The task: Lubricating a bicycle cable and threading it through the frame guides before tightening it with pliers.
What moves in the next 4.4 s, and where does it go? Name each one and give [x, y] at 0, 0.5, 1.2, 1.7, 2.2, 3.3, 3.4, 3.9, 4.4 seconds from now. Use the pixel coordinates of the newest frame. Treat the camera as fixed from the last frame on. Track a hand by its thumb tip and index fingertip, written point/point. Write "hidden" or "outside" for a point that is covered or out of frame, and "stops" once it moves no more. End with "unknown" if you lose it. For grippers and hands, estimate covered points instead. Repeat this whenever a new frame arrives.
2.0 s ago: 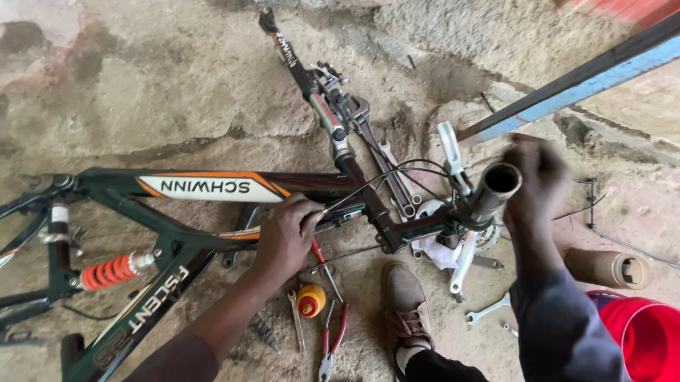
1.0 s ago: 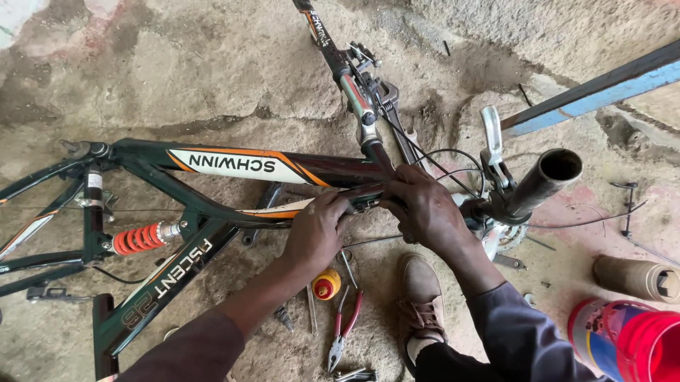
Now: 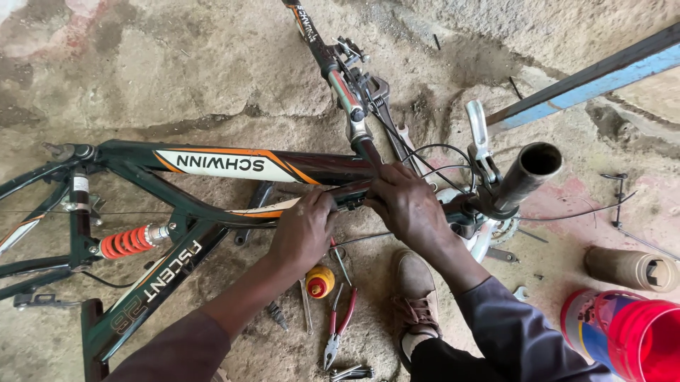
bicycle cable with thin steel inner wire: [354, 189] [357, 187] [372, 189] [373, 192] [372, 194] [387, 180] [386, 180] [383, 179] [379, 184]
right hand: [364, 201]/[375, 197] [371, 204]/[373, 195] [379, 221]/[380, 213] [530, 177]/[538, 148] [482, 186]/[463, 185] [468, 193]/[469, 180] [475, 188]/[476, 174] [471, 194]/[470, 181] [487, 231]/[483, 228]

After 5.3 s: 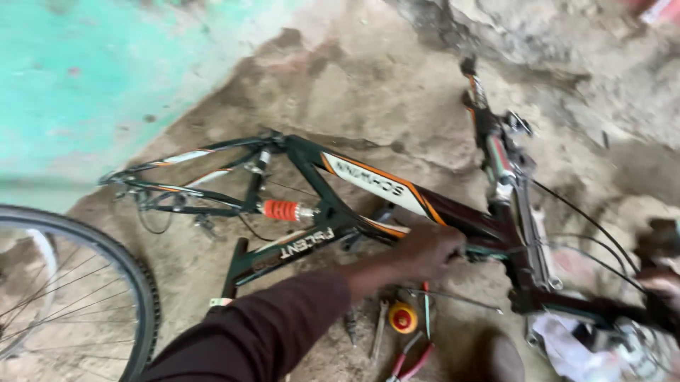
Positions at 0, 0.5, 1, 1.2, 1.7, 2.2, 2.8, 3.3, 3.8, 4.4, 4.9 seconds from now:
bicycle cable with thin steel inner wire: [531, 246] [506, 242] [537, 233] stops
left hand: [457, 260]/[452, 252] [451, 258]/[449, 251] [430, 252]/[439, 213] [416, 289]/[425, 249] [436, 302]/[442, 281] [585, 298]/[591, 296] [527, 300]/[529, 297] [462, 292]/[471, 268] [331, 288]/[335, 257] [299, 273]/[299, 257] [291, 268]/[295, 260]

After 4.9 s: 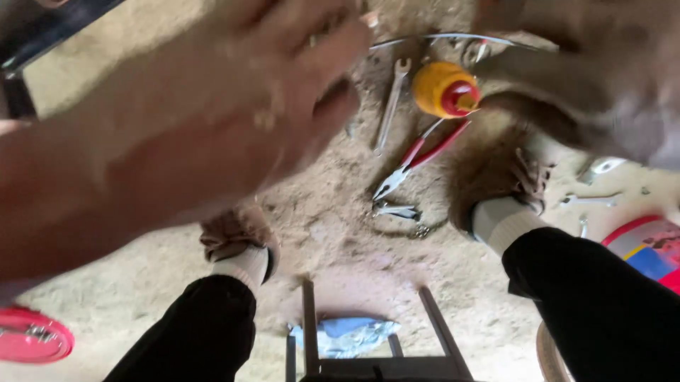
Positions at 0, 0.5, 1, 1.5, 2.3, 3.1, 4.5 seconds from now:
stained light blue rag: [342, 336] [342, 336] [342, 336] [342, 336] [321, 329] [394, 109] [328, 216]
left hand: [303, 106]/[314, 88] [353, 200]/[344, 198] [358, 190]/[349, 183] [403, 144]/[414, 126] [340, 205]/[328, 183] [496, 98]/outside [309, 11]/[290, 1]
right hand: [493, 93]/[486, 80] [347, 230]/[352, 230] [318, 312]/[318, 311] [310, 285]/[308, 286] [347, 323]/[349, 324] [500, 64]/[438, 42] [344, 233]/[352, 211]

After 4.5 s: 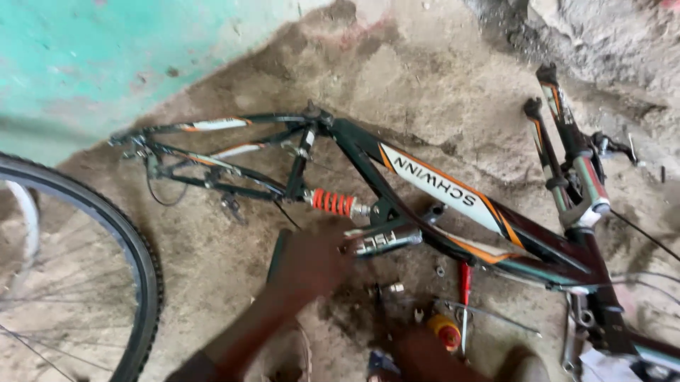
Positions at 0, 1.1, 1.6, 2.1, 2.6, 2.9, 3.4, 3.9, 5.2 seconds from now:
short black cable housing: [467, 308] [428, 299] [350, 266] [339, 267] [337, 265] [337, 264] [337, 259] [312, 254] [310, 237]
stained light blue rag: [380, 366] [384, 379] stops
left hand: [356, 238]/[349, 233] [388, 303]/[394, 273] [331, 266]/[319, 263] [351, 272]/[355, 265] [355, 273]/[356, 267] [355, 273]/[355, 269] [359, 263]/[363, 252] [340, 242]/[354, 228] [307, 241]/[317, 237]
right hand: [389, 372]/[396, 356] [447, 316]/[446, 302] [469, 305]/[465, 292] [462, 300]/[452, 288] [461, 288]/[451, 279] [465, 287]/[450, 277] [459, 286]/[438, 278] [367, 256]/[370, 242] [359, 238]/[365, 229]

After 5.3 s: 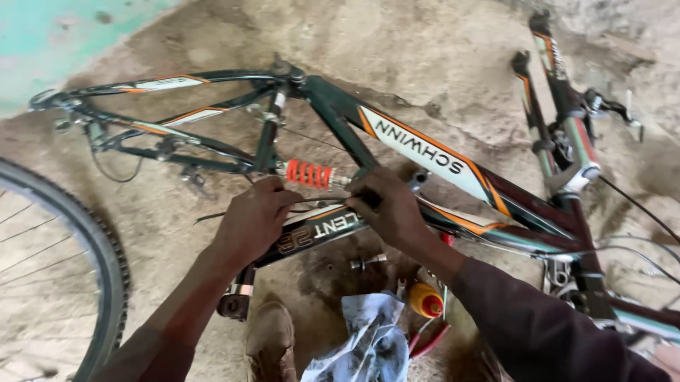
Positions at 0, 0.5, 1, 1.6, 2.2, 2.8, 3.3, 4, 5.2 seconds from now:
short black cable housing: [287, 205] [292, 207] [305, 211] [305, 209] [293, 214] [293, 211] [273, 217] [281, 203] [293, 203]
left hand: [289, 208]/[299, 203] [295, 219]/[311, 209] [297, 218]/[314, 203] [302, 219]/[315, 209] [298, 221]/[310, 224] [297, 216]/[306, 216] [230, 241]/[227, 230] [235, 169]/[235, 166] [247, 177]/[239, 175]
right hand: [344, 202]/[350, 191] [357, 182]/[351, 179] [404, 165]/[399, 167] [383, 189]/[371, 180] [480, 138]/[471, 132] [324, 209]/[324, 202] [327, 203]/[327, 202] [328, 196]/[327, 196] [336, 204]/[335, 201]

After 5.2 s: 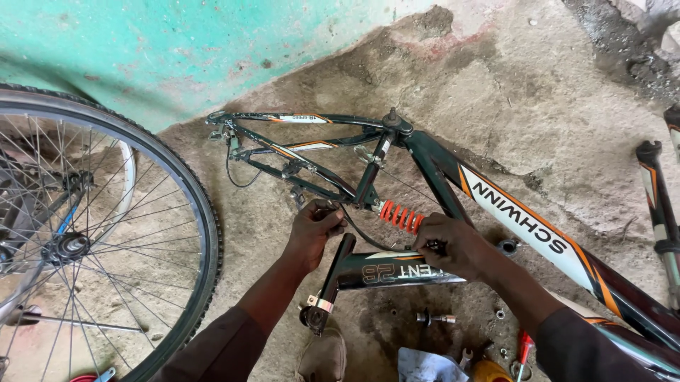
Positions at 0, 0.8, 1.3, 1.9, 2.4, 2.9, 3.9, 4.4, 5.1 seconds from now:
short black cable housing: [377, 244] [377, 243] [372, 244] [361, 224] [301, 154] [548, 142] [453, 175] [567, 380] [650, 365]
bicycle cable with thin steel inner wire: outside outside outside outside outside [657, 340] [572, 300] [566, 306] [560, 312]
left hand: [341, 212]/[334, 209] [348, 210]/[305, 166] [343, 208]/[309, 173] [291, 211]/[302, 211] [207, 24]/[224, 6] outside [635, 323]/[602, 316] outside [642, 335]/[628, 361]
right hand: [418, 253]/[418, 251] [421, 253]/[419, 247] [418, 255]/[416, 246] [424, 242]/[419, 232] [527, 331]/[530, 324] outside outside outside outside

